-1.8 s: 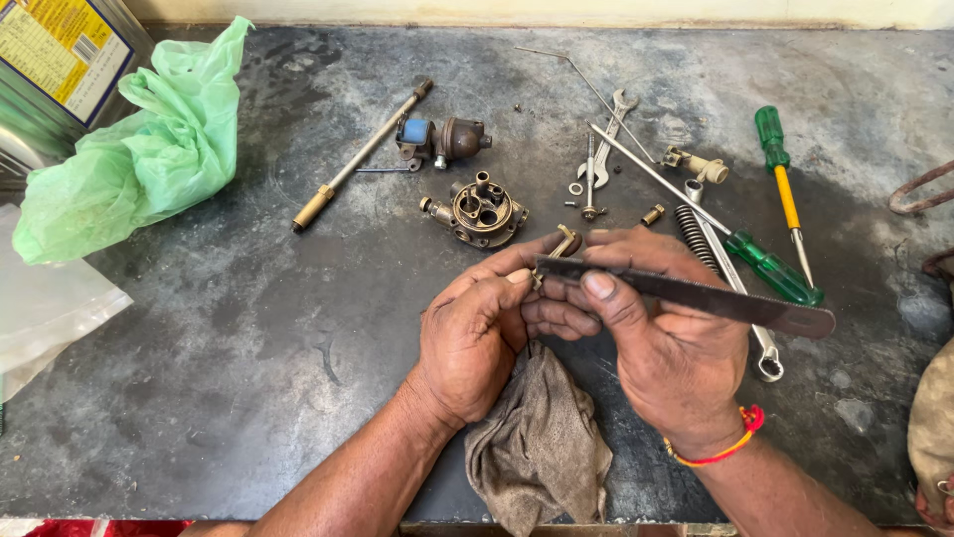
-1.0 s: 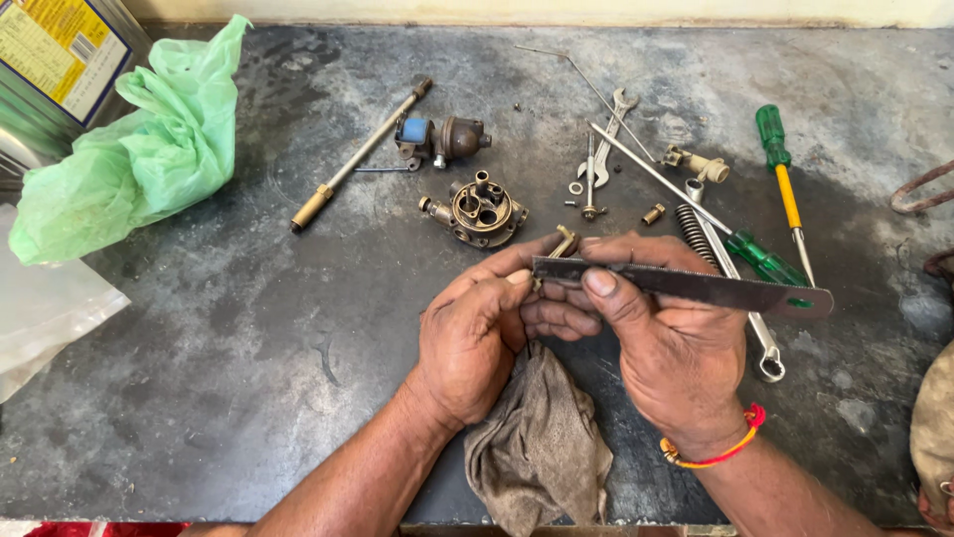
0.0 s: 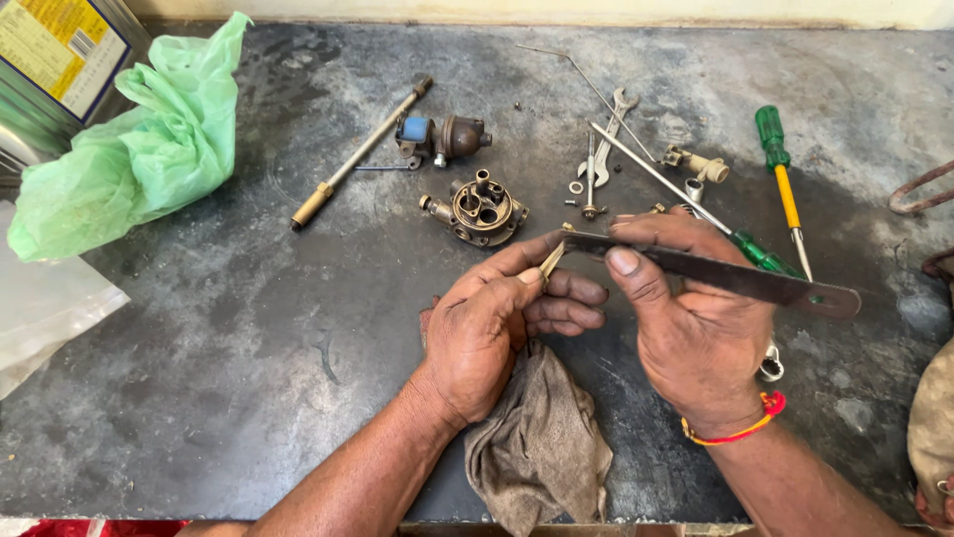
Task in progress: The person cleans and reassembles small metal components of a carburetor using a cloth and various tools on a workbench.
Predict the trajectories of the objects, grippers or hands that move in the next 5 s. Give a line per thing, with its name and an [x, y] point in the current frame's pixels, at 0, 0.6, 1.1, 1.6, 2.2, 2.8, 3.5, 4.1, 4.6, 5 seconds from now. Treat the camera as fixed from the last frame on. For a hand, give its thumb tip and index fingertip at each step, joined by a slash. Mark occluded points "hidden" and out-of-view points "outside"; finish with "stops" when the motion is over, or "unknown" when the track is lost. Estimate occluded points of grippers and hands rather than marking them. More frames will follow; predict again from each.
small L-shaped brass carburetor part: [555, 255] [557, 253] [559, 255] [561, 246] [561, 257] [563, 256] [565, 259] [563, 256] [568, 280] [570, 277]
left hand: [526, 271]/[571, 240] [550, 278]/[569, 234] [554, 280]/[574, 235] [552, 279]/[576, 239] [557, 281]/[573, 238] [567, 296]/[568, 239] [566, 295]/[567, 240] [564, 295]/[565, 241] [546, 281]/[559, 242] [553, 276]/[560, 243]

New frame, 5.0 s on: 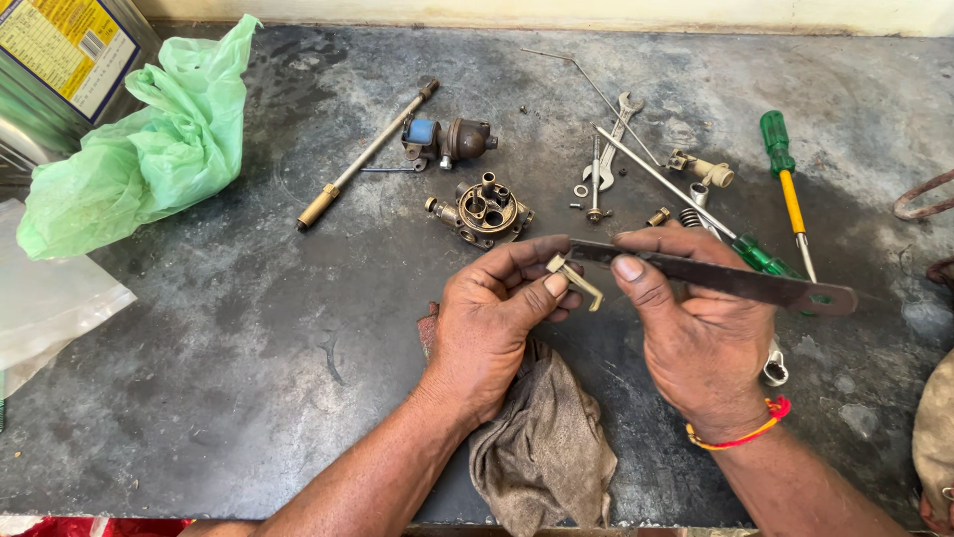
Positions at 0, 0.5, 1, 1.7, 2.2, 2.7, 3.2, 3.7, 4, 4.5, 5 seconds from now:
dark hacksaw blade: [713, 276] [728, 268] [660, 274] [628, 245] stops
small L-shaped brass carburetor part: [577, 280] [565, 267] [539, 245] [510, 221] [507, 216] [464, 179] [416, 165] [518, 197] [543, 265] [549, 261] [533, 275]
dirty grey-brown cloth: [543, 440] [543, 440] [543, 440] [543, 440] [601, 344] [551, 347] [517, 360] [558, 363] [570, 341] [568, 337] [542, 340]
left hand: [560, 280]/[567, 247] [574, 300]/[558, 265] [539, 271]/[526, 246] [506, 244]/[525, 237] [510, 237]/[515, 230] [468, 201]/[471, 200] [420, 189]/[426, 181] [521, 230]/[511, 231] [549, 279]/[552, 259] [558, 277]/[541, 279] [548, 281]/[537, 265]
right hand: [622, 265]/[632, 243] [637, 261]/[648, 239] [656, 261]/[643, 236] [657, 279]/[636, 256] [616, 273]/[616, 268] [603, 270]/[608, 258] [576, 314]/[568, 325] [623, 258]/[610, 274] [628, 253]/[613, 253] [622, 285]/[609, 264] [555, 314]/[556, 275]

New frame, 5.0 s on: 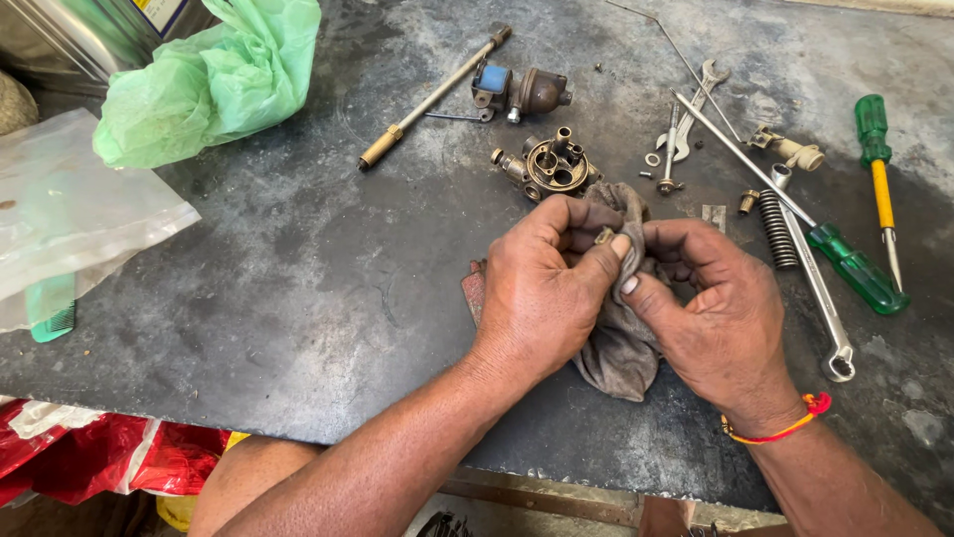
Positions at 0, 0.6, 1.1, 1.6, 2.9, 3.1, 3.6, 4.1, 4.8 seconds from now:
small L-shaped brass carburetor part: [605, 236] hidden hidden [649, 235] hidden hidden [651, 253] [643, 252] [634, 250]
dirty grey-brown cloth: [619, 298] [617, 297] [644, 339] [651, 295] [639, 290] [637, 290] [658, 335] [626, 307] [635, 336]
left hand: [624, 242]/[612, 226] [631, 237]/[616, 251] [646, 257]/[632, 244] [635, 211]/[599, 216] [643, 248]/[623, 264] [637, 254]/[620, 274] [639, 270]/[644, 237] [624, 220]/[613, 258] [637, 266]/[620, 243]
right hand: [622, 279]/[628, 239] [636, 260]/[652, 250] [691, 258]/[668, 246] [682, 250]/[691, 228] [672, 247]/[693, 231] [665, 246]/[695, 232] [686, 237]/[674, 226] [643, 268]/[665, 249] [662, 229]/[637, 232]

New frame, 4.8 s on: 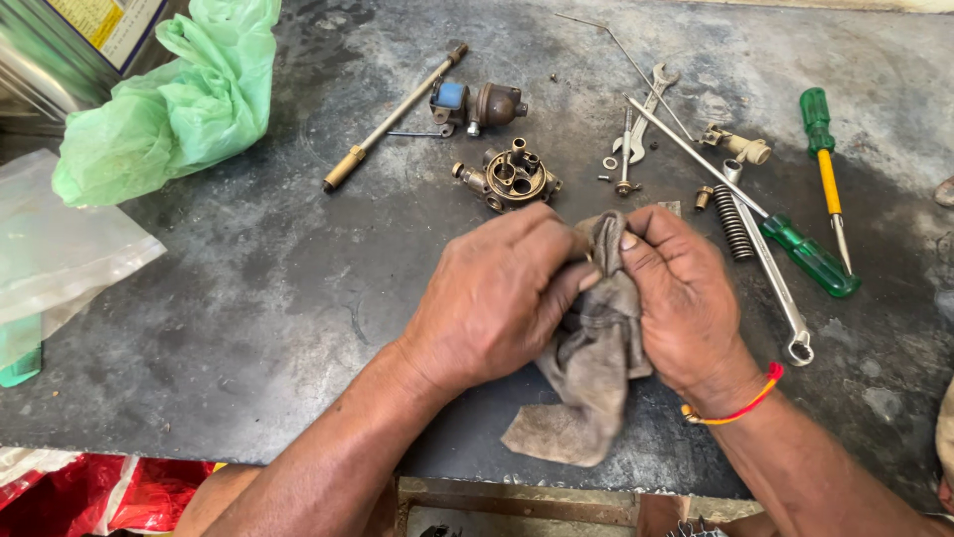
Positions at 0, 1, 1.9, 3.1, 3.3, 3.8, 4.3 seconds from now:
small L-shaped brass carburetor part: [590, 260] [599, 273] [590, 233] [544, 224] [553, 233] [592, 248] [579, 236]
dirty grey-brown cloth: [593, 343] [623, 355] [607, 340] [624, 337] [623, 343] [618, 362] [611, 365]
left hand: [591, 275]/[574, 254] [605, 291]/[598, 255] [591, 249]/[563, 214] [533, 206]/[550, 173] [546, 227]/[557, 180] [583, 252]/[589, 244] [579, 241]/[580, 232]
right hand: [617, 237]/[595, 241] [636, 249]/[612, 248] [628, 258]/[631, 233] [649, 239]/[643, 235] [635, 248]/[643, 238] [604, 263]/[608, 256] [590, 273]/[589, 258]

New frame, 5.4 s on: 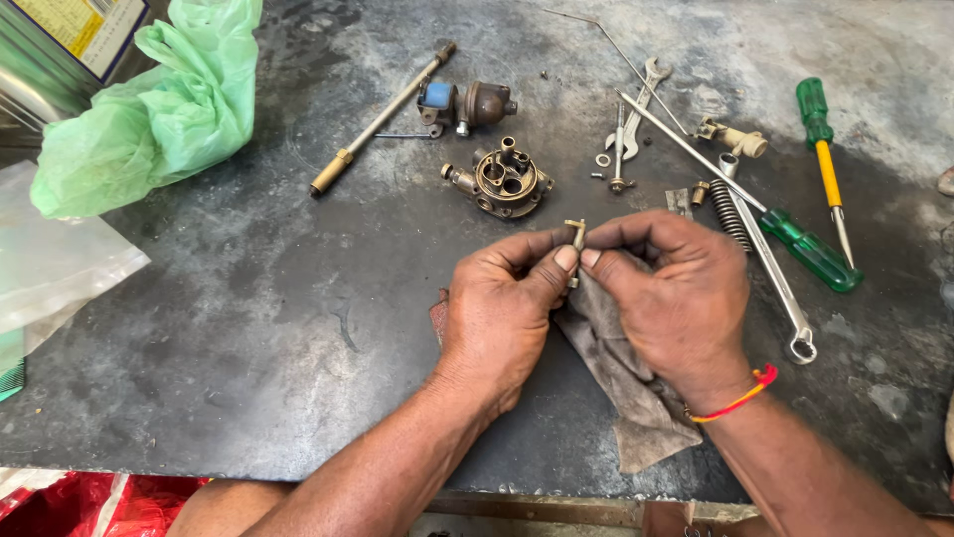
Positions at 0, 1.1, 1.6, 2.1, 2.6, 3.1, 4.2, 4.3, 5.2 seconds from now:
small L-shaped brass carburetor part: [577, 248] [580, 259] [578, 258] [562, 236] [566, 241] [573, 240] [584, 244] [579, 246] [597, 238]
dirty grey-brown cloth: [616, 365] [630, 377] [630, 345] [629, 337] [625, 346] [617, 359] [622, 363] [621, 373] [633, 365]
left hand: [575, 258]/[580, 243] [580, 260]/[591, 249] [567, 256]/[583, 248] [555, 244]/[582, 233] [557, 252]/[573, 234] [567, 257]/[577, 242] [580, 271]/[589, 253] [577, 266]/[586, 247] [588, 273]/[600, 251]
right hand: [593, 261]/[594, 253] [591, 246]/[614, 244] [614, 225]/[640, 206] [620, 237]/[615, 218] [604, 253]/[607, 234] [593, 268]/[588, 259] [595, 263]/[599, 250] [589, 278]/[591, 263] [608, 253]/[615, 245]

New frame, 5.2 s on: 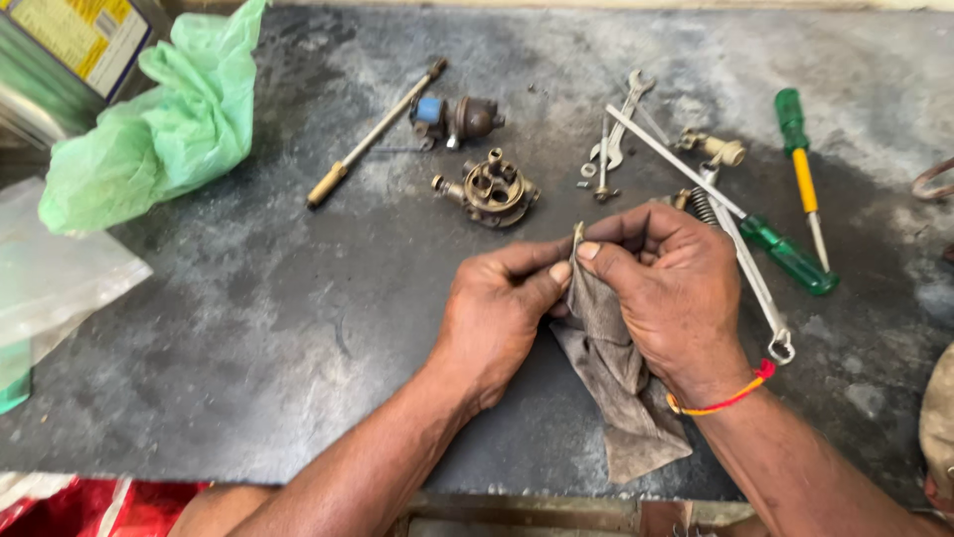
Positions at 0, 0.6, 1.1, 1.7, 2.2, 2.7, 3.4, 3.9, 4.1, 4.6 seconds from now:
small L-shaped brass carburetor part: [577, 242] [549, 234] [541, 237] [561, 247] [563, 248] [573, 241] [563, 252] [534, 239] [529, 225] [537, 233]
dirty grey-brown cloth: [613, 362] [611, 341] [600, 354] [602, 361] [600, 362] [609, 352] [600, 365] [612, 330] [611, 327] [603, 343]
left hand: [569, 275]/[581, 254] [540, 249]/[557, 229] [532, 244]/[547, 233] [556, 259]/[564, 244] [555, 262]/[565, 247] [565, 272]/[575, 250] [559, 268]/[571, 245] [524, 248]/[544, 221] [506, 238]/[530, 217] [528, 246]/[544, 223]
right hand: [586, 255]/[593, 248] [615, 233]/[611, 216] [579, 264]/[579, 253] [569, 269]/[571, 259] [567, 267]/[600, 247] [586, 249]/[628, 228] [569, 258]/[607, 243] [617, 216]/[645, 187] [615, 235]/[608, 213] [587, 251]/[588, 236]

